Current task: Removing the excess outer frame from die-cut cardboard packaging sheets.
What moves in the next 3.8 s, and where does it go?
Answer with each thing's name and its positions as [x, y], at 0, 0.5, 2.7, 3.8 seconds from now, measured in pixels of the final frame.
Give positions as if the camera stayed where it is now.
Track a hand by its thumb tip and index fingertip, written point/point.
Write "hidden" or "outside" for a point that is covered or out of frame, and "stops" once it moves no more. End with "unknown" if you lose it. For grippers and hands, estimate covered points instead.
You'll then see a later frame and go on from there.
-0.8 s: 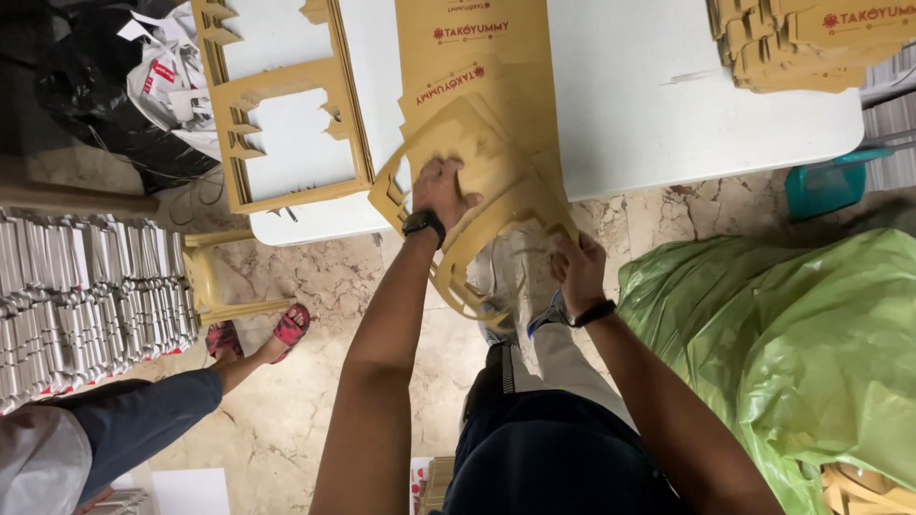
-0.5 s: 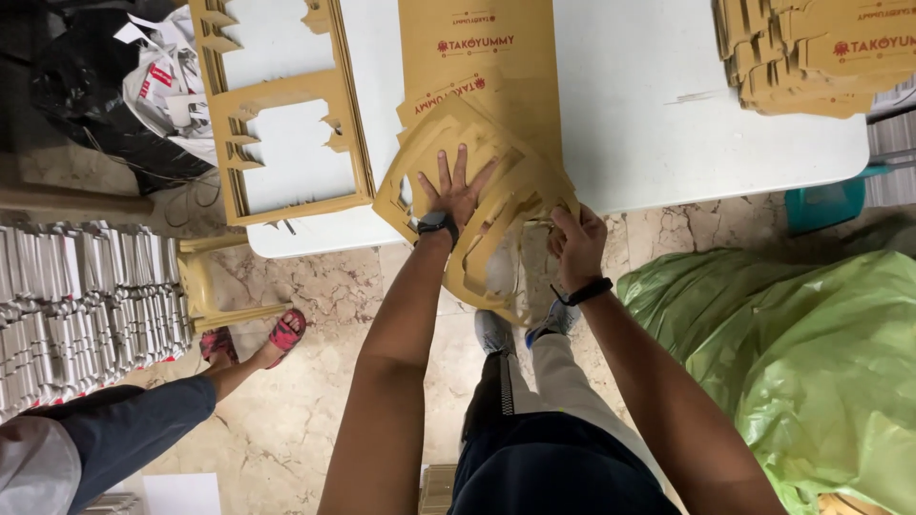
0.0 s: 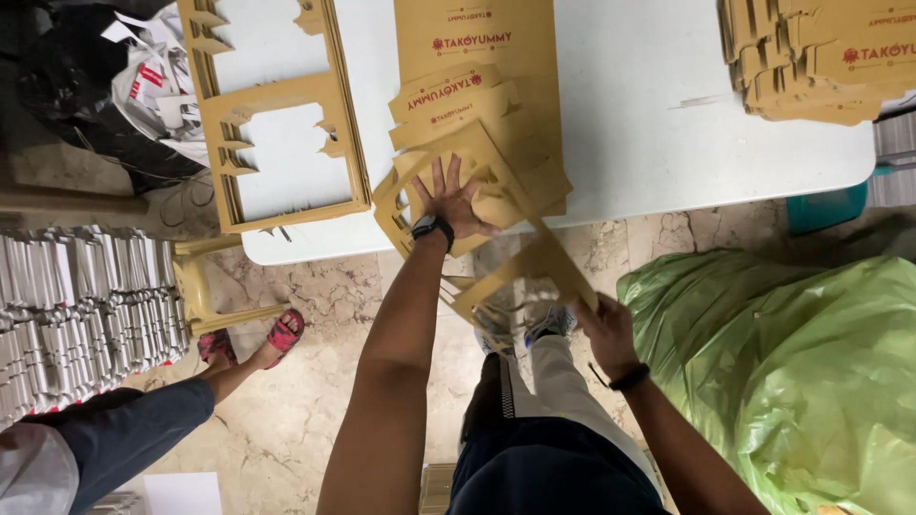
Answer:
brown cardboard offcut frame: [494, 250] [425, 273] [650, 399] outside
left hand: [499, 232]/[475, 178] [441, 203]/[402, 177] [649, 493]/[659, 463] outside
right hand: [565, 296]/[571, 310] [486, 331]/[503, 331] [652, 431]/[640, 402] outside

